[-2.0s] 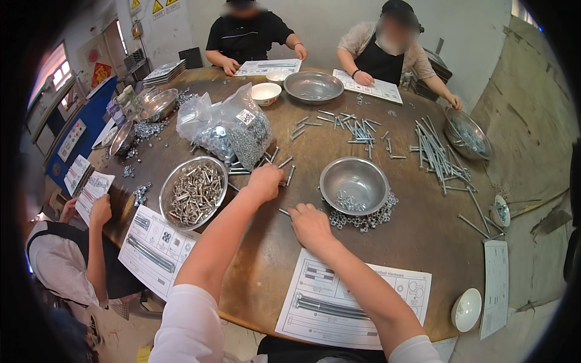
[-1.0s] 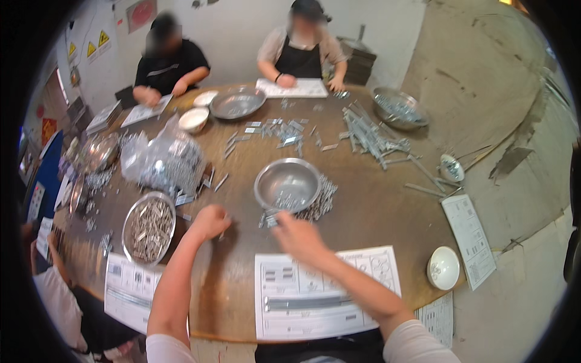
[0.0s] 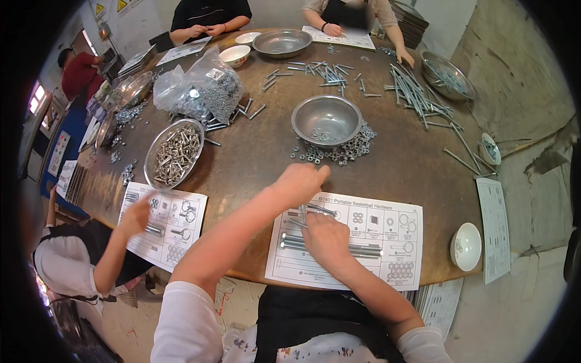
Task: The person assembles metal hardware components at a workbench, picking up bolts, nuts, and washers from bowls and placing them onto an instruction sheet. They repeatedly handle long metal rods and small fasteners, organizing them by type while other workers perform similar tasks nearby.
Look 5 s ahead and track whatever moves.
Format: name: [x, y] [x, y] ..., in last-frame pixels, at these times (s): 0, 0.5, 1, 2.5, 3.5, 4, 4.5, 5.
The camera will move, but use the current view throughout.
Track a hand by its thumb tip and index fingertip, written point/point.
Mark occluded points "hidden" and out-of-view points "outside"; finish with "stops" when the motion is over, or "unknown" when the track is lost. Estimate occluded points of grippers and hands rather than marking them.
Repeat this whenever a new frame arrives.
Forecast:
bunch of small nuts: hidden hidden hidden [296, 163] [358, 221] stops
left hand: [318, 190]/[318, 177] [304, 207]/[304, 195] [293, 220]/[298, 206] [290, 167]/[291, 161] [353, 229]/[355, 218] [349, 228]/[349, 212] [245, 205]/[247, 199] [249, 207]/[250, 203]
right hand: [307, 228]/[310, 226] [325, 221]/[333, 212] [321, 223]/[324, 208] [302, 166]/[303, 162] [365, 226]/[364, 214] [376, 224]/[378, 216] [457, 244]/[457, 244] [407, 228]/[404, 224]

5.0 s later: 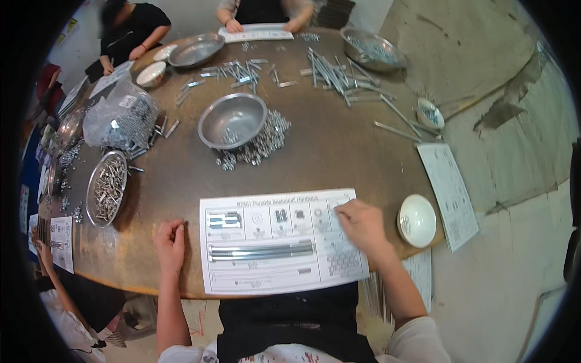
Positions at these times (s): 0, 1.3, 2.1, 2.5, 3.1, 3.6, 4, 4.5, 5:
metal eye bolt: hidden hidden [249, 103] [310, 161] [336, 195] [337, 203] [337, 207] stops
metal eye bolt: hidden hidden hidden [303, 188] [319, 214] [317, 207] [315, 202] [333, 206] [353, 216]
left hand: [179, 227]/[180, 223] [242, 139]/[232, 133] [247, 103]/[248, 100] [307, 164]/[306, 162] [332, 192]/[331, 193] [328, 199]/[330, 196] [314, 156]/[330, 167] [320, 175]/[329, 173] [322, 200]/[326, 196]
right hand: [342, 216]/[339, 212] [339, 200]/[339, 199] [338, 191]/[336, 192] [308, 191]/[317, 181] [344, 193]/[339, 183] [347, 206]/[346, 203] [345, 206]/[346, 201] [338, 213]/[345, 210] [358, 218]/[362, 218]

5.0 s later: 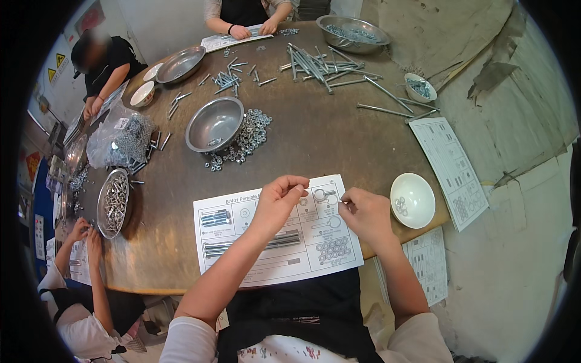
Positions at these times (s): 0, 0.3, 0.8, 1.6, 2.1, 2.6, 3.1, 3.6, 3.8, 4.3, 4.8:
metal eye bolt: [338, 201] [331, 197] [330, 203] [330, 203] [330, 203] [330, 203] [330, 203] [330, 203] [330, 203] [328, 202] [322, 203]
metal eye bolt: [305, 191] [305, 201] [334, 218] [336, 224] [336, 224] [336, 224] [334, 222] [333, 221] [331, 222] stops
left hand: [303, 189]/[309, 185] [310, 203]/[312, 199] [323, 227]/[321, 216] [200, 180]/[200, 177] [132, 196]/[132, 196] [113, 183]/[118, 186] [305, 187]/[303, 203] [320, 229]/[321, 221] [317, 230]/[317, 222] [315, 211]/[313, 206] [318, 206]/[314, 206]
right hand: [344, 204]/[348, 202] [339, 199]/[342, 198] [345, 224]/[346, 215] [364, 213]/[362, 207] [367, 205]/[365, 201] [365, 203]/[364, 199] [305, 198]/[303, 190] [347, 228]/[343, 224] [348, 228]/[344, 224] [339, 211]/[338, 202] [338, 199]/[341, 198]

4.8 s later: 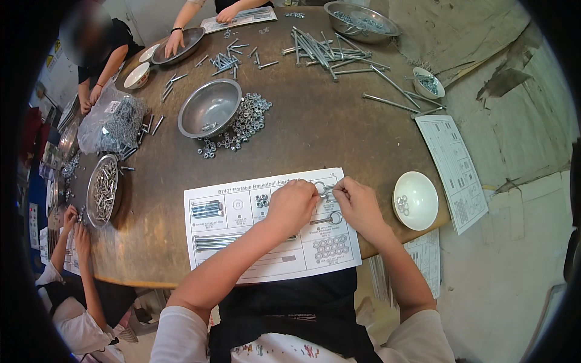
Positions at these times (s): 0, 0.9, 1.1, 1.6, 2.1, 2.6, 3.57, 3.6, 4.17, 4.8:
printed hardware instruction sheet: [271, 227] [254, 228] [240, 233] [170, 258] [150, 259] [126, 258] stops
stack of printed instruction sheets: [452, 172] [452, 172] [452, 172] [452, 172] [452, 172] [452, 172] [486, 138] [479, 125] [265, 198] [269, 226]
metal eye bolt: [321, 188] [138, 238] stops
left hand: [316, 200]/[312, 199] [255, 295]/[257, 303] [240, 293]/[250, 291] [163, 305]/[165, 302] [135, 302]/[137, 299] [159, 293]/[163, 288] [228, 252]/[230, 240] [223, 248]/[224, 233] [193, 236]/[188, 225] [198, 248]/[192, 251]
right hand: [337, 193]/[340, 193] [332, 195]/[329, 177] [315, 193]/[309, 174] [206, 238]/[203, 220] [151, 215]/[149, 206] [213, 227]/[218, 222] [487, 230]/[491, 218] [488, 233]/[492, 219] [340, 221]/[353, 197] [348, 216]/[356, 200]

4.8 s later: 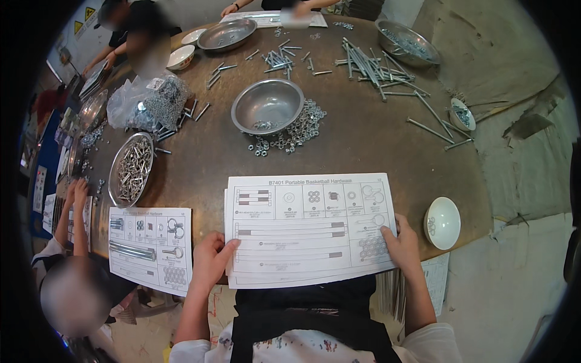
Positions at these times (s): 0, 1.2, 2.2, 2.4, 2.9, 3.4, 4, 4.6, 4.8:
stack of printed instruction sheets: [310, 230] [330, 223] [309, 232] stops
bunch of long bolts: hidden hidden [437, 136] [436, 127] [426, 133] [414, 136] [289, 216] [280, 238] [284, 251]
left hand: [236, 243]/[228, 245] [274, 167]/[271, 159] [212, 250]/[211, 249] [215, 248]/[214, 248] [217, 252]/[217, 251] [240, 254]/[227, 254] [240, 249]/[229, 246] [242, 227]/[241, 223] [234, 234]/[230, 230]
right hand: [384, 230]/[392, 216] [317, 132]/[313, 103] [444, 148]/[444, 145] [430, 122]/[431, 118] [427, 146]/[427, 128] [424, 146]/[423, 140] [291, 222]/[286, 216] [294, 239]/[297, 236] [312, 236]/[313, 230]

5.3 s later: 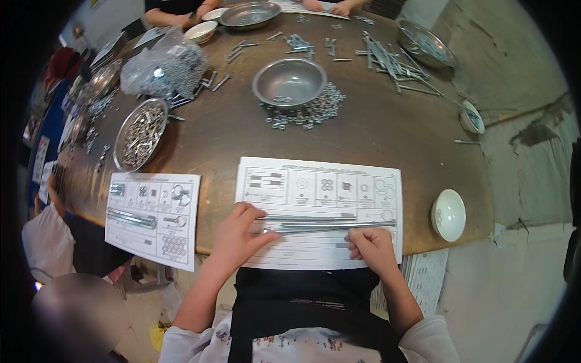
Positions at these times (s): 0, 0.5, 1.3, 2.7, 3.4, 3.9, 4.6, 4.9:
few short bolts: hidden hidden hidden hidden hidden hidden [230, 115] [271, 126]
left hand: [271, 233]/[263, 218] [270, 235]/[274, 220] [268, 234]/[269, 216] [263, 227]/[263, 211] [244, 201]/[245, 184] [191, 107]/[175, 96] [213, 139]/[214, 135] [193, 140]/[190, 123]
right hand: [350, 232]/[348, 240] [369, 188]/[372, 170] [366, 230]/[365, 223] [353, 231]/[355, 216] [363, 217]/[369, 193] [301, 205]/[298, 194] [224, 119]/[230, 111] [200, 115]/[212, 108]

